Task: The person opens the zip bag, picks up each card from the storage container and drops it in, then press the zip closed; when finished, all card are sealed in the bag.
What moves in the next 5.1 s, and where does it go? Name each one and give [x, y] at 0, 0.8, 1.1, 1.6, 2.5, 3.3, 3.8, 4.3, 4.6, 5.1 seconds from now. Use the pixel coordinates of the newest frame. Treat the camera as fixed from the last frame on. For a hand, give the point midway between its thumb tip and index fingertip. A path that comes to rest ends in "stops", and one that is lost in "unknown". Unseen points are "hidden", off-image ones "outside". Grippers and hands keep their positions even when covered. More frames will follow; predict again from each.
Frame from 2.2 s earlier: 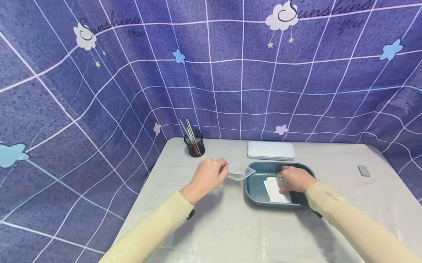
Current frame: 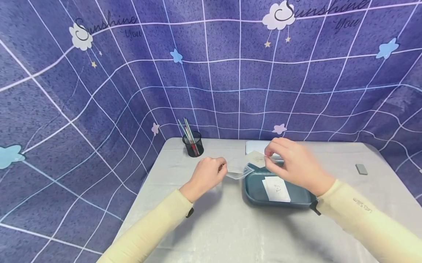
white paper card: [257, 159] [239, 167] [237, 170] [233, 171] hidden hidden hidden hidden hidden hidden
right hand: [264, 158] [246, 168] [240, 169] [233, 171] [233, 172] [262, 167] [272, 182] [275, 186] [275, 185] [275, 179]

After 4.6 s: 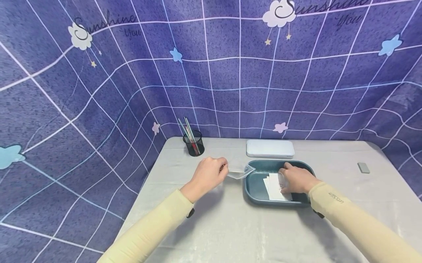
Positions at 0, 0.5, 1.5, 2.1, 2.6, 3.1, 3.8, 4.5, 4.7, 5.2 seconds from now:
white paper card: [279, 186] [278, 187] [274, 167] [254, 162] [232, 169] [226, 170] [229, 172] hidden hidden hidden
right hand: [276, 184] [276, 178] [274, 161] [262, 155] [251, 163] [247, 165] [241, 169] [234, 171] stops

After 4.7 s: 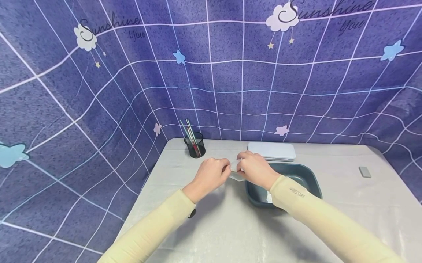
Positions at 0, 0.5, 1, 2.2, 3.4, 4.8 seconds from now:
white paper card: [270, 198] [270, 198] [270, 198] [270, 198] [285, 185] hidden
right hand: [234, 173] [233, 173] [239, 168] [279, 182] [277, 181] [274, 159]

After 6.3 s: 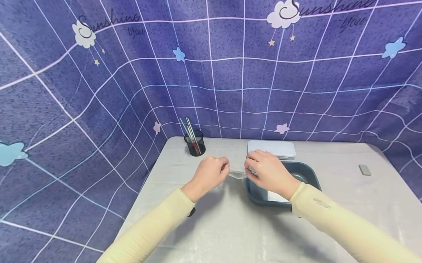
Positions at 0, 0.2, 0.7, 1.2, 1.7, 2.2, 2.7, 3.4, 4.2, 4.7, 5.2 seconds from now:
white paper card: [278, 196] [278, 196] [278, 196] [278, 196] [278, 196] [278, 196] [278, 196] [286, 185] [283, 180] [286, 177] [294, 174]
right hand: [244, 169] [242, 169] [235, 171] [236, 171] [241, 164] [270, 158] [281, 171] [277, 185] [276, 179] [279, 172] [282, 172]

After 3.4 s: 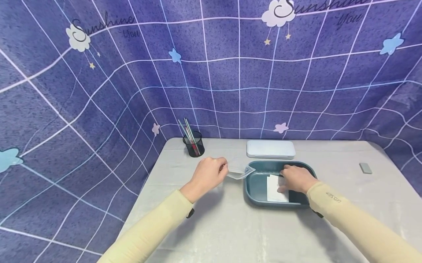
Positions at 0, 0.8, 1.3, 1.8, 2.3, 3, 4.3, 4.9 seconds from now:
white paper card: [279, 188] [276, 183] [277, 180] [280, 179] [279, 168] [252, 172] [234, 174] hidden
right hand: [276, 185] [275, 179] [278, 172] [281, 172] [278, 162] [253, 161] [236, 169] [235, 172]

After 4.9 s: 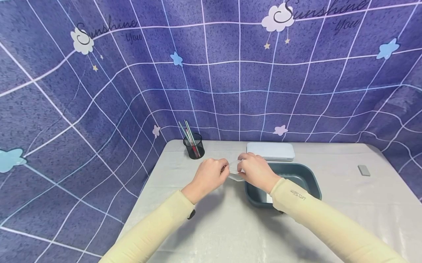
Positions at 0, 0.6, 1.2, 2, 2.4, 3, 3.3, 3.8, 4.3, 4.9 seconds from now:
white paper card: [269, 199] [269, 199] [269, 199] [269, 199] [280, 189] [280, 189] [280, 186] [283, 183] [281, 159] [254, 172]
right hand: [235, 174] [240, 169] [267, 167] [276, 188] [276, 188] [277, 180] [278, 177] [278, 179] [277, 160] [258, 170]

